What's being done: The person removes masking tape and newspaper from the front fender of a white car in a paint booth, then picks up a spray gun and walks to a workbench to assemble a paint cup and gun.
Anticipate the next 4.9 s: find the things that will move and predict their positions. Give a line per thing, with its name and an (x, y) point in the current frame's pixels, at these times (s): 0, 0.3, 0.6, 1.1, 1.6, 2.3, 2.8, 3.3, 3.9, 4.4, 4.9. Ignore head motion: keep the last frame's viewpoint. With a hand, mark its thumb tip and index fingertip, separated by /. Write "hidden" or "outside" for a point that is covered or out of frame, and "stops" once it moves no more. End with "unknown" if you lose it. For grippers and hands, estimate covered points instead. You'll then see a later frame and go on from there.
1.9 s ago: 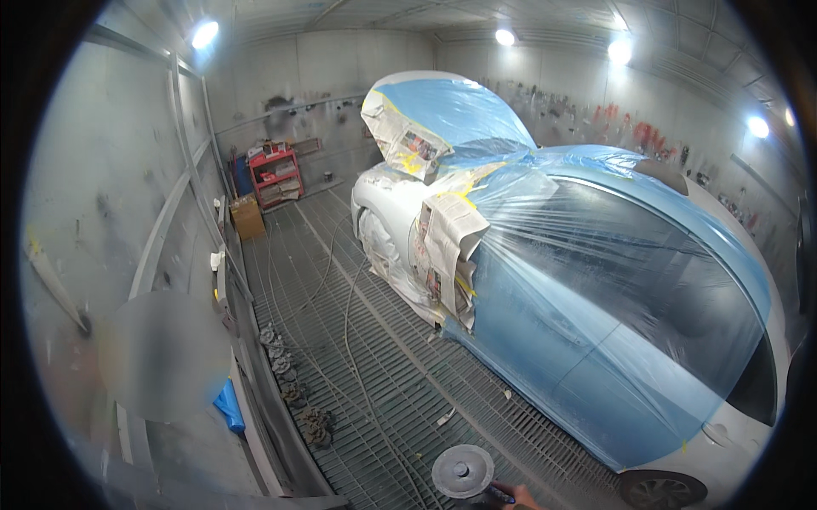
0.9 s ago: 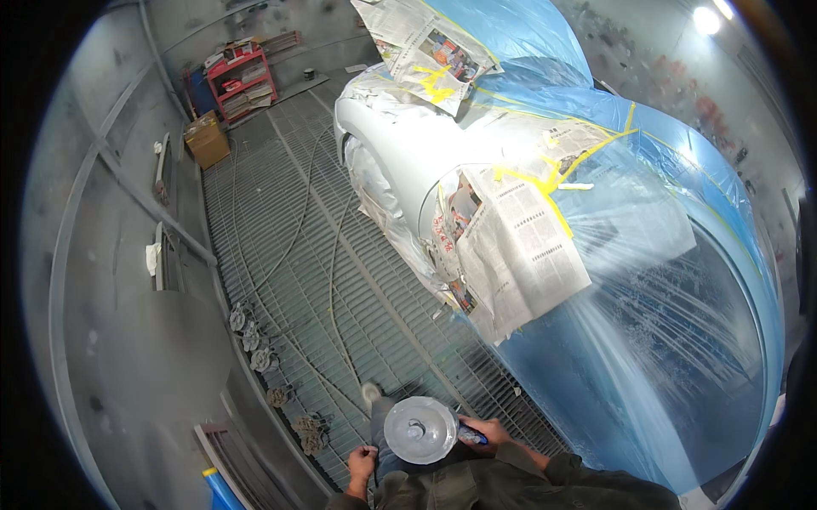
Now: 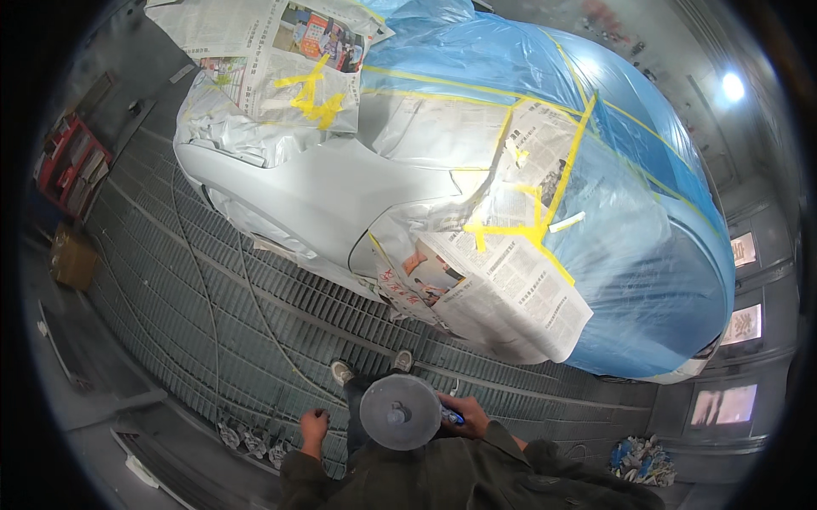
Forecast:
blue spray gun with gray cup: (405, 413) (404, 394) (405, 397) (413, 395) (400, 421) (381, 391) (362, 368) (364, 376) (358, 382) (363, 381) (366, 382)
left hand: (326, 412)/(325, 414) (355, 409)/(350, 408) (345, 414)/(341, 414) (354, 418)/(351, 418) (323, 424)/(319, 423) (310, 364)/(317, 355) (322, 328)/(324, 321) (393, 304)/(396, 283) (428, 286)/(421, 273) (429, 283)/(422, 270) (412, 288)/(417, 268)
right hand: (440, 420)/(432, 392) (432, 404)/(426, 378) (435, 405)/(426, 378) (435, 411)/(426, 388) (410, 437)/(410, 423) (347, 396)/(354, 389) (347, 374)/(356, 369) (347, 384)/(359, 378) (349, 378)/(359, 373) (345, 383)/(353, 378) (344, 388)/(354, 383)

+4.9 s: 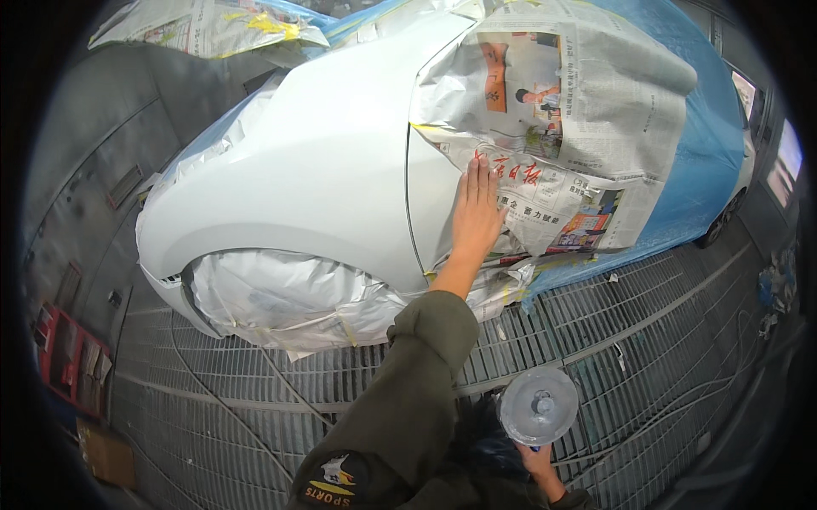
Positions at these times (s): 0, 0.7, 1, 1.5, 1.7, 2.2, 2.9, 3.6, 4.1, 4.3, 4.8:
blue spray gun with gray cup: (537, 409) (529, 410) (538, 406) (502, 419) (509, 420) (721, 355) hidden hidden hidden hidden hidden
left hand: (507, 208)/(493, 169) (489, 256)/(489, 239) (448, 360)/(445, 352) (449, 396)/(449, 388) (434, 414)/(437, 401) (417, 468)/(414, 461) (583, 461)/(561, 462) (728, 324)/(725, 326) (764, 265)/(763, 270) (773, 297)/(773, 304) (766, 252)/(765, 256)
right hand: (514, 442)/(521, 425) (512, 442)/(518, 434) (517, 438)/(523, 434) (516, 454)/(534, 431) (528, 474)/(555, 440) (722, 460)/(745, 402) unknown

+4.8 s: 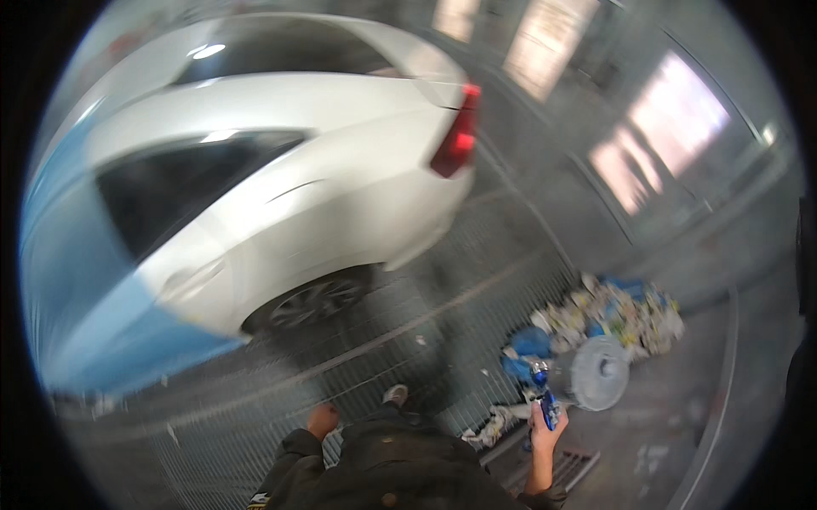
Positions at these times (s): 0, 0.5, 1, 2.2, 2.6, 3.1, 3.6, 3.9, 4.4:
blue spray gun with gray cup: (581, 377) (620, 297) (580, 130) (445, 34) (415, 23) (393, 10) (395, 8) (390, 10) (359, 24)
left hand: (340, 414)/(338, 416) (526, 267)/(529, 265) (563, 148)/(561, 136) (443, 36)/(441, 35) (415, 24)/(411, 24) (392, 9)/(388, 10) (385, 9)/(384, 9) (381, 9)/(380, 10) (364, 23)/(356, 25)
right hand: (535, 408)/(549, 406) (601, 312)/(603, 313) (560, 134)/(557, 133) (456, 26)/(455, 29) (433, 11)/(432, 13) outside stops

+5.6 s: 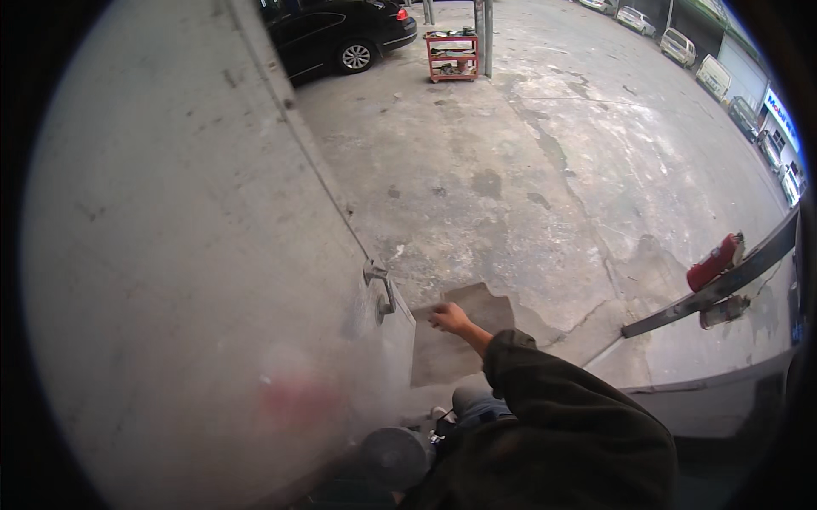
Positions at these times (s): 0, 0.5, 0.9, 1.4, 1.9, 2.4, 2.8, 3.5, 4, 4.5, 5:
blue spray gun with gray cup: (389, 462) (388, 317) (353, 212) (304, 133) (234, 141) (198, 143) (181, 149) (154, 152) (154, 156) (137, 171) (125, 192)
gray metal booth door: (217, 280) (177, 342) (177, 342) hidden hidden hidden hidden hidden hidden hidden hidden
left hand: (397, 448)/(387, 444) (398, 331)/(394, 331) (365, 237)/(353, 231) (308, 166)/(302, 159) (234, 137)/(229, 133) (200, 144)/(200, 138) (181, 146)/(178, 145) (155, 152)/(153, 149) (145, 175)/(144, 175) (132, 187)/(131, 188) (121, 204)/(120, 205)
right hand: (430, 317)/(430, 321) (466, 284)/(464, 286) (389, 232)/(384, 232) (305, 162)/(305, 163) (258, 158)/(256, 158) (218, 156)/(216, 158) (197, 158)/(196, 159) (170, 161)/(170, 162) (161, 160)/(162, 160) (143, 174)/(144, 174) (130, 191)/(130, 192)

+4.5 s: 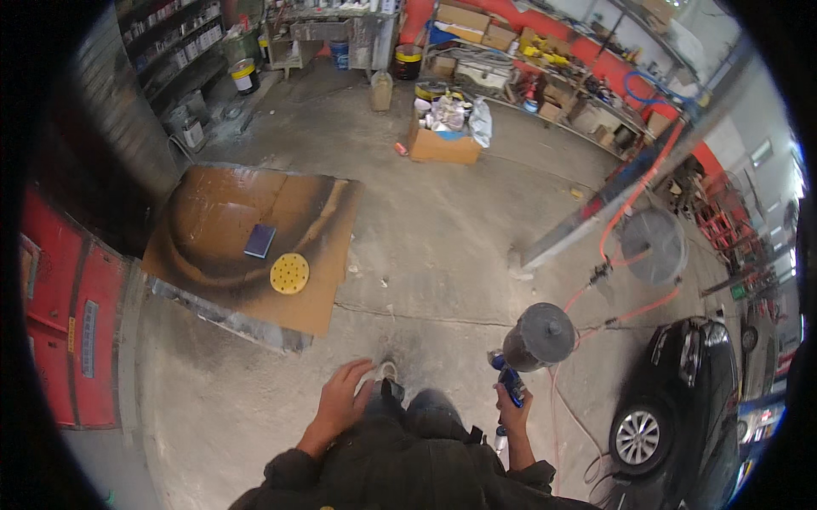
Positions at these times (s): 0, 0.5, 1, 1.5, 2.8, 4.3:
blue spray gun with gray cup: (534, 346) (492, 142) (405, 43) (363, 24) (299, 1) outside
left hand: (369, 384)/(371, 367) (391, 164)/(389, 156) (333, 97)/(329, 95) (296, 41)/(294, 40) (278, 12)/(276, 15) (285, 13)/(287, 7)
right hand: (497, 386)/(500, 390) (488, 184)/(491, 179) (405, 71)/(408, 74) (360, 46)/(364, 48) (292, 18)/(293, 20) (286, 4)/(294, 1)

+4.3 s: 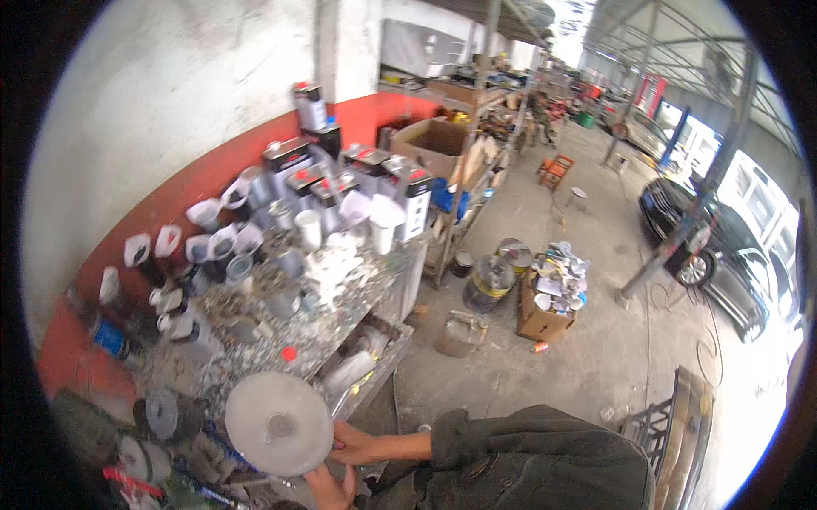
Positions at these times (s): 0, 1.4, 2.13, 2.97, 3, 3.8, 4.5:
red spray gun with white cup: (287, 446) (419, 366) (404, 357) (393, 407) (389, 407) (414, 433) outside
round off-white paint cup lid: (278, 423) (446, 224) (216, 431) (80, 369) (78, 368) hidden hidden
left hand: (336, 466)/(308, 452) (412, 379)/(391, 349) (193, 477)/(194, 461) (68, 379)/(68, 399) (65, 376)/(65, 397) (425, 450)/(416, 445) outside
right hand: (316, 461)/(294, 421) (432, 415)/(410, 389) (431, 389)/(421, 380) (437, 429)/(432, 420) (436, 428)/(428, 419) (441, 400)/(409, 416) (435, 468)/(417, 486)

